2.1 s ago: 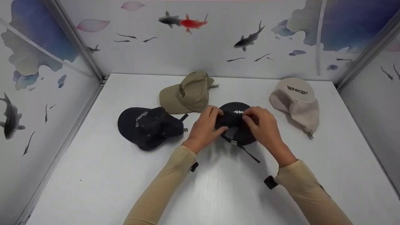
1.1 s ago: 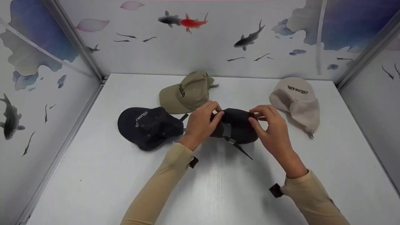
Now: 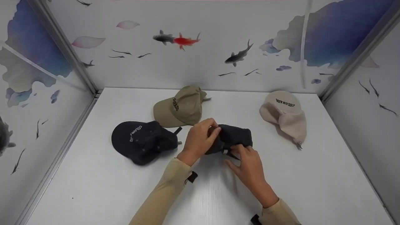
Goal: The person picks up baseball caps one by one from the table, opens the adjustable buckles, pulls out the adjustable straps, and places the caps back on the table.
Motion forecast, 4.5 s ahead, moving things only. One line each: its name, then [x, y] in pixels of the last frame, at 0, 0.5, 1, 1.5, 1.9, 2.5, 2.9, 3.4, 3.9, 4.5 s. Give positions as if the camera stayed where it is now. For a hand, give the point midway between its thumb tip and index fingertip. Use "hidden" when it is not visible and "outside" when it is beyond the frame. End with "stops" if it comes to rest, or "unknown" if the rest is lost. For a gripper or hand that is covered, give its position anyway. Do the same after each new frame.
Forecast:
black baseball cap with white logo: [229, 139] [230, 139] [228, 136] [224, 134] [223, 131] [220, 131] [219, 131] [219, 132] [219, 133] [222, 134]
left hand: [221, 130] [223, 130] [223, 131] [226, 146] [229, 146] [227, 142] [226, 140] [225, 142] stops
right hand: [231, 155] [229, 154] [231, 153] [233, 149] [233, 146] [229, 144] [229, 143] [226, 143] [225, 145] [229, 142]

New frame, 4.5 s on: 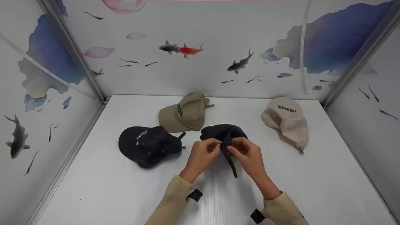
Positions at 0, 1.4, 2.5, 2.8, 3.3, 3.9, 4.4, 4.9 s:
black baseball cap with white logo: [224, 137] [220, 138] [219, 139] [220, 139] [224, 140] [226, 145] [227, 146] [228, 153]
left hand: [224, 145] [219, 145] [210, 144] [207, 144] [211, 143] [215, 137] [216, 139] [220, 139]
right hand: [231, 146] [235, 150] [240, 150] [243, 149] [245, 148] [246, 149] [241, 150] [226, 140]

